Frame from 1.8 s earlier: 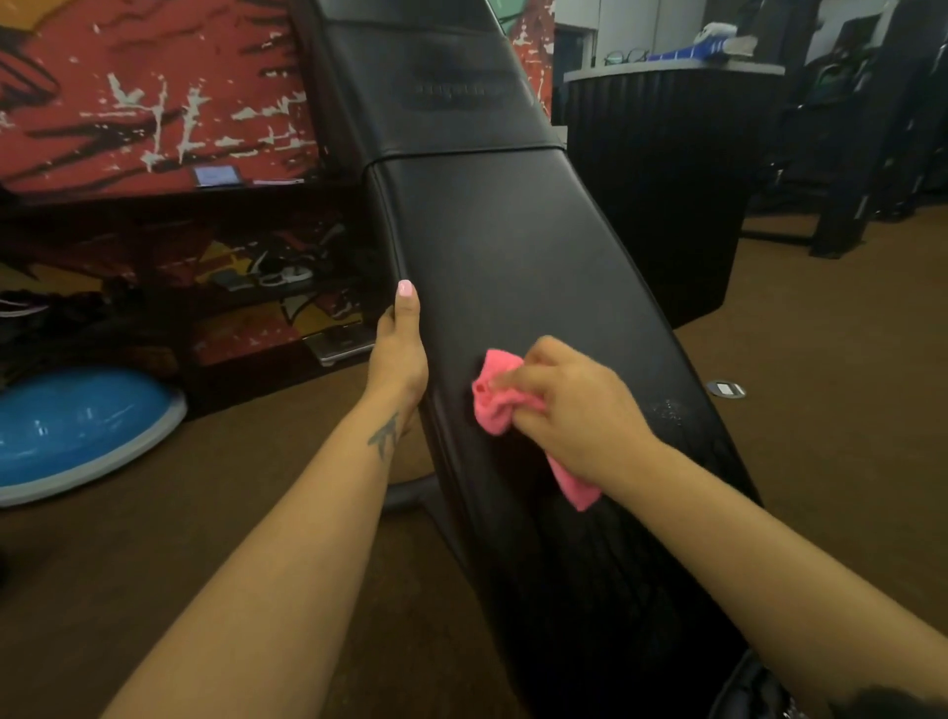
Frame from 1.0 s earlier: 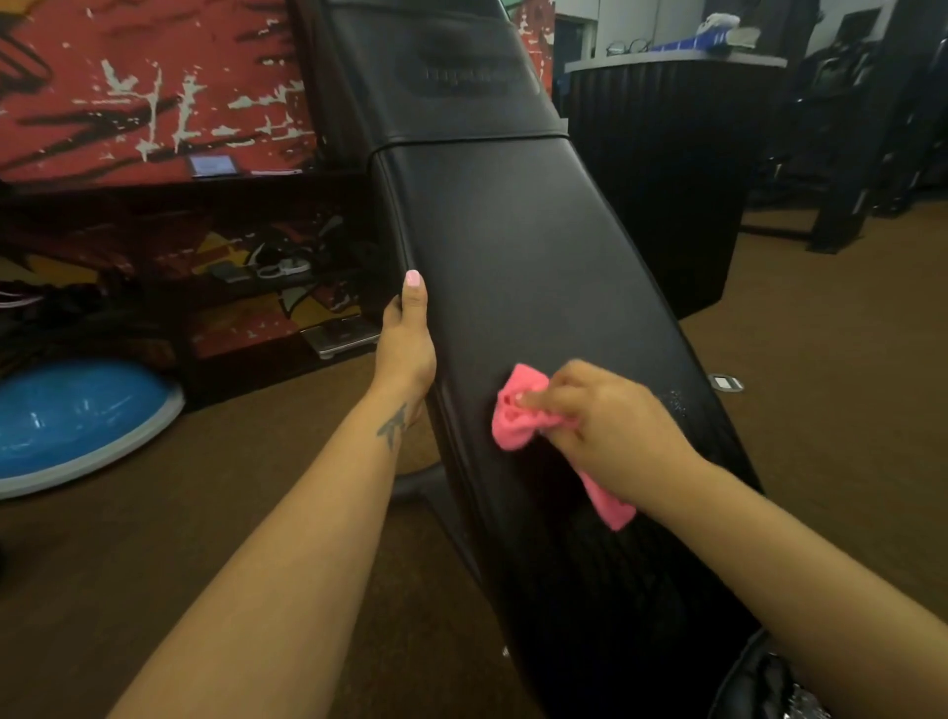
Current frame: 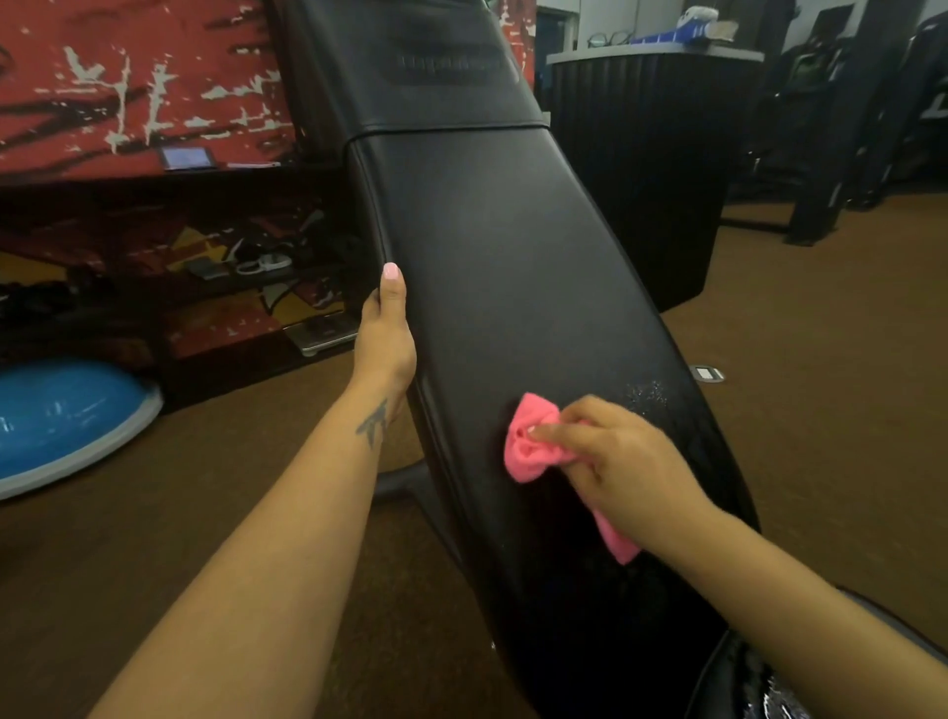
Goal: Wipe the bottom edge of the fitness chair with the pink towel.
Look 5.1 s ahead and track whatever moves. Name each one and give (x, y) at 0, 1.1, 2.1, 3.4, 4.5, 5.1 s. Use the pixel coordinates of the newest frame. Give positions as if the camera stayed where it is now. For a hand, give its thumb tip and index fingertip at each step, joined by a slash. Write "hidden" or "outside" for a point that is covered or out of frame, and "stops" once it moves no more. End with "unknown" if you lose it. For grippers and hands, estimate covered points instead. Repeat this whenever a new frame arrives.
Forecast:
pink towel: (544, 452) (523, 453) (567, 377) (594, 374) (651, 402) (653, 405)
left hand: (387, 262)/(391, 281) (388, 276)/(404, 307) stops
right hand: (554, 457)/(529, 439) (534, 460)/(511, 440) (571, 367)/(555, 344) (598, 372)/(583, 352) (666, 404)/(646, 379) (666, 412)/(649, 386)

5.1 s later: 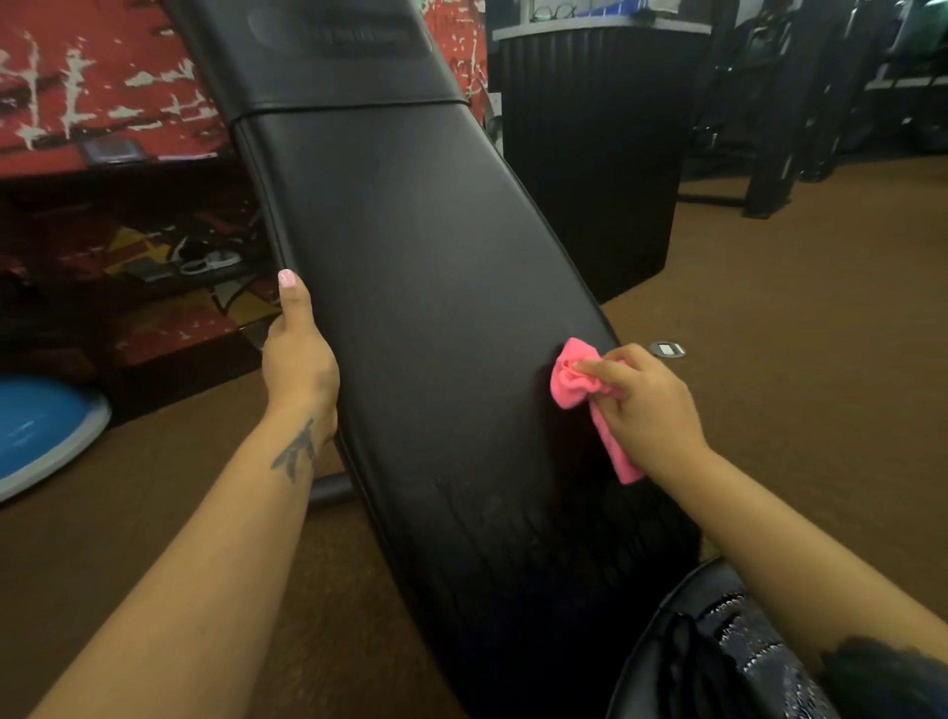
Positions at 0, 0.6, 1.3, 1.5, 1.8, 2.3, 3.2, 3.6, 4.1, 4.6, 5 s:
pink towel: (585, 388) (611, 393) (619, 363) (589, 379) (638, 390) (649, 424) (631, 403) (654, 417) (652, 427) (620, 448) (569, 482)
right hand: (599, 394)/(580, 369) (624, 396)/(607, 370) (630, 353)/(621, 330) (596, 385)/(583, 358) (649, 383)/(638, 362) (656, 425)/(641, 400) (637, 404)/(625, 381) (658, 415)/(649, 392) (656, 425)/(648, 401) (628, 450)/(612, 424) (580, 490)/(556, 464)

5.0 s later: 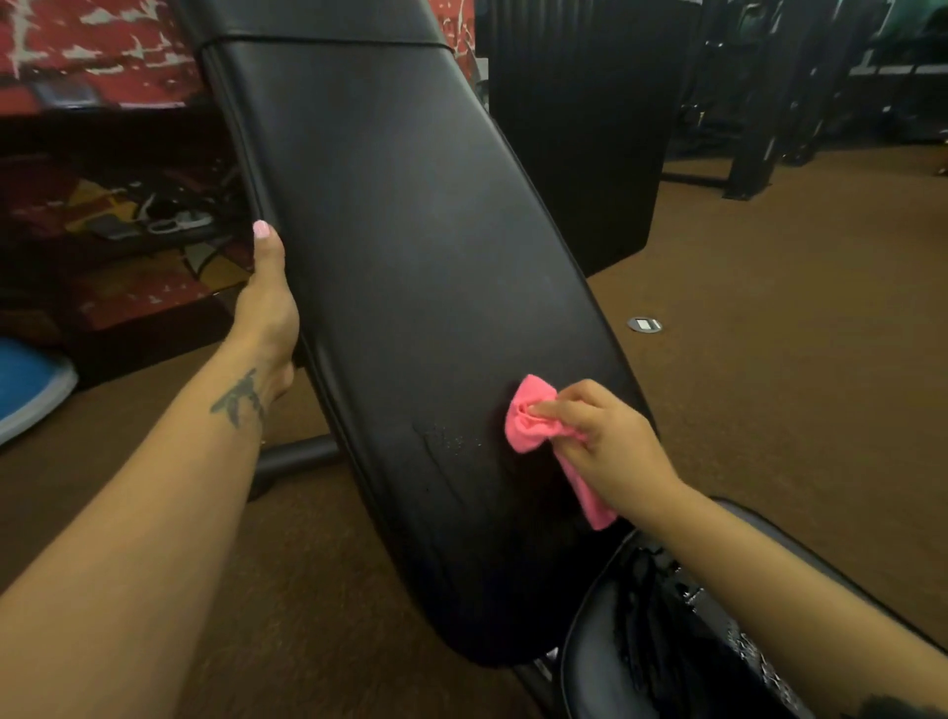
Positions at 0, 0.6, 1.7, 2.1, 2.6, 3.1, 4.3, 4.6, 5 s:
pink towel: (542, 428) (525, 440) (451, 447) (376, 453) (384, 479) (407, 519) (472, 556) (437, 580) (455, 540)
left hand: (264, 218)/(303, 249) (297, 311)/(328, 327) (301, 316)/(337, 330) (302, 317)/(340, 330) (313, 351)/(344, 359) (316, 354)/(333, 360) (338, 405)/(352, 403) stops
right hand: (552, 436)/(530, 411) (537, 441)/(511, 418) (463, 443)/(436, 425) (389, 469)/(370, 449) (404, 501)/(376, 478) (426, 539)/(401, 518) (491, 561)/(461, 542) (459, 597)/(429, 581) (476, 553)/(447, 535)

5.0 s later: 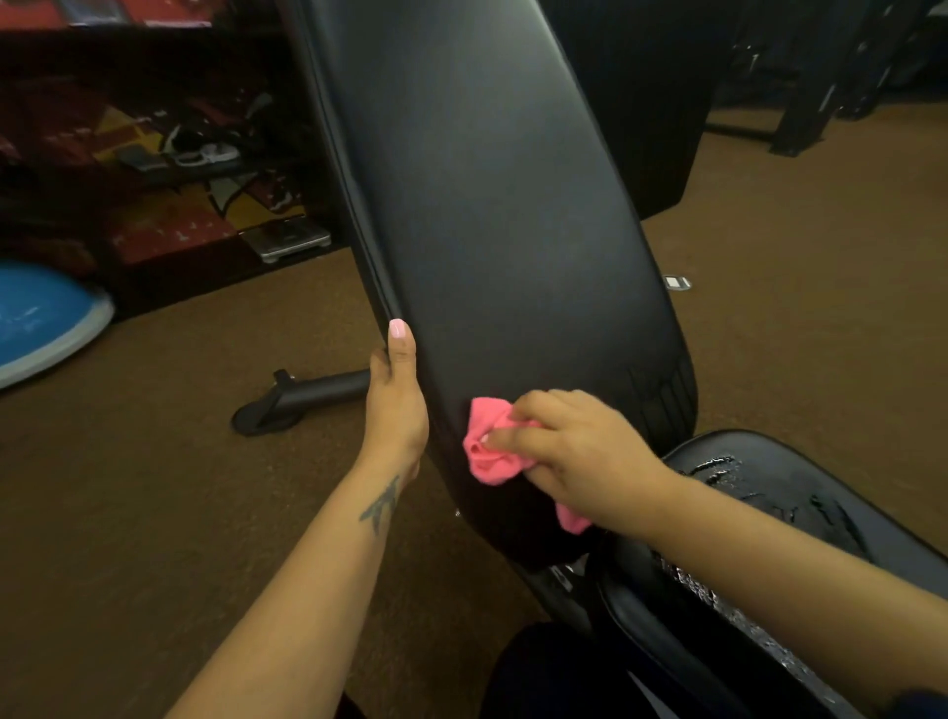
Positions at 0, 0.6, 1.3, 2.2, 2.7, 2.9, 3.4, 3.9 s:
pink towel: (502, 446) (504, 502) (575, 450) (587, 451) (599, 431) (629, 388) (653, 385) (665, 373)
left hand: (397, 312)/(403, 322) (398, 309)/(402, 322) (400, 320)/(400, 322) (399, 338)/(397, 331) stops
right hand: (523, 458)/(494, 443) (536, 518)/(501, 515) (606, 463)/(570, 460) (616, 460)/(579, 461) (632, 439)/(593, 437) (656, 391)/(618, 393) (683, 389)/(642, 390) (696, 376)/(657, 380)

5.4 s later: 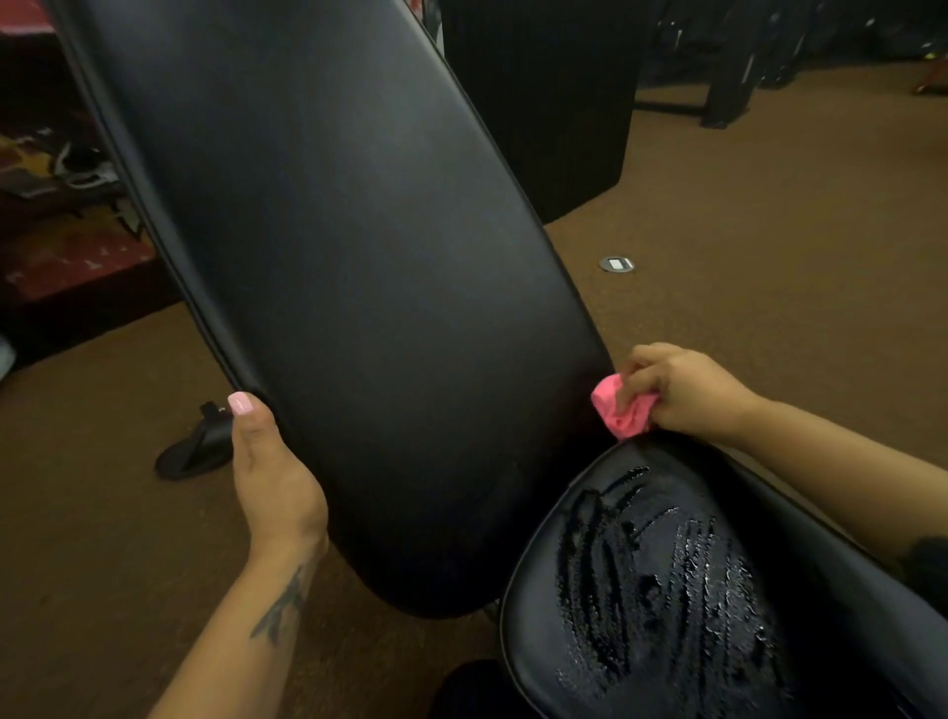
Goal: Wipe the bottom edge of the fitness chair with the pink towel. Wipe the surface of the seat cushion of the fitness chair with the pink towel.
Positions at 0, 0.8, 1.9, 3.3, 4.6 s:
pink towel: (622, 405) (631, 408) (493, 539) (501, 533) (641, 379)
left hand: (227, 396)/(263, 391) (230, 395)/(267, 382) (232, 389)/(268, 375) stops
right hand: (653, 416)/(619, 415) (634, 431)/(625, 412) (508, 528)/(477, 536) (525, 520)/(496, 534) (653, 369)/(644, 365)

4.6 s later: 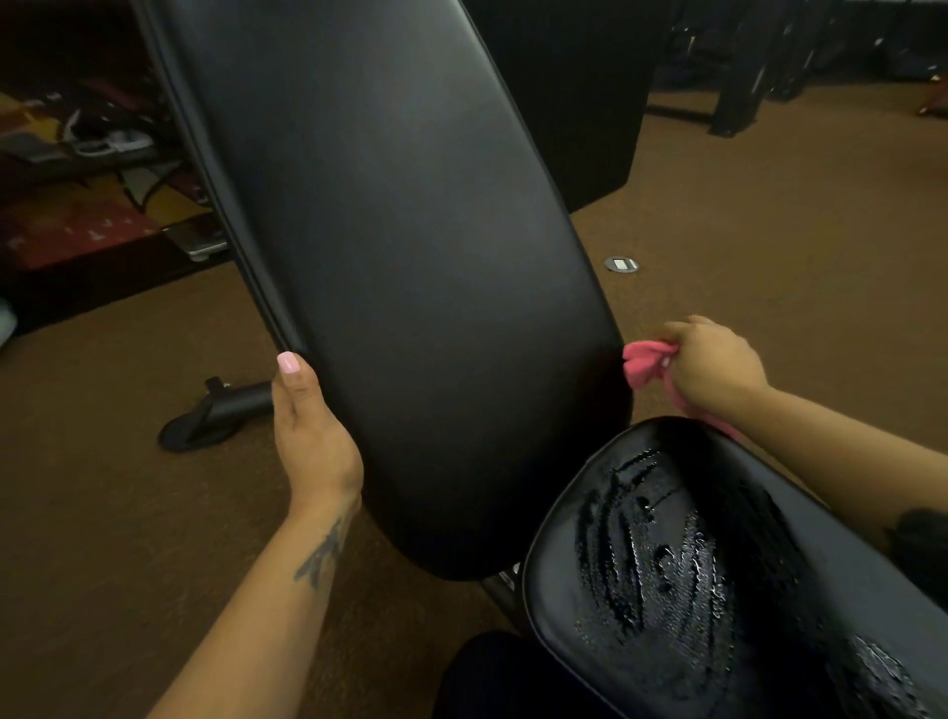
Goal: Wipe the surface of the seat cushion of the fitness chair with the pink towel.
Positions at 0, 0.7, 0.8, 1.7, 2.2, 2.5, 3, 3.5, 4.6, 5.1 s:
pink towel: (655, 368) (602, 375) (600, 354) (507, 413) (399, 458) (375, 502) (433, 507) (438, 496) (431, 518) (546, 579)
left hand: (279, 354)/(307, 334) (280, 349)/(308, 337) (278, 351)/(309, 340) (306, 362)/(353, 353) (298, 358)/(335, 354) (296, 356)/(334, 349) (316, 356)/(335, 345) (311, 358)/(327, 346) stops
right hand: (666, 358)/(657, 354) (615, 379)/(588, 354) (613, 349)/(589, 325) (512, 402)/(491, 369) (396, 446)/(384, 403) (388, 519)/(367, 481) (442, 475)/(447, 457) (455, 453)/(463, 436) (430, 471)/(439, 467) (517, 476)/(469, 489)

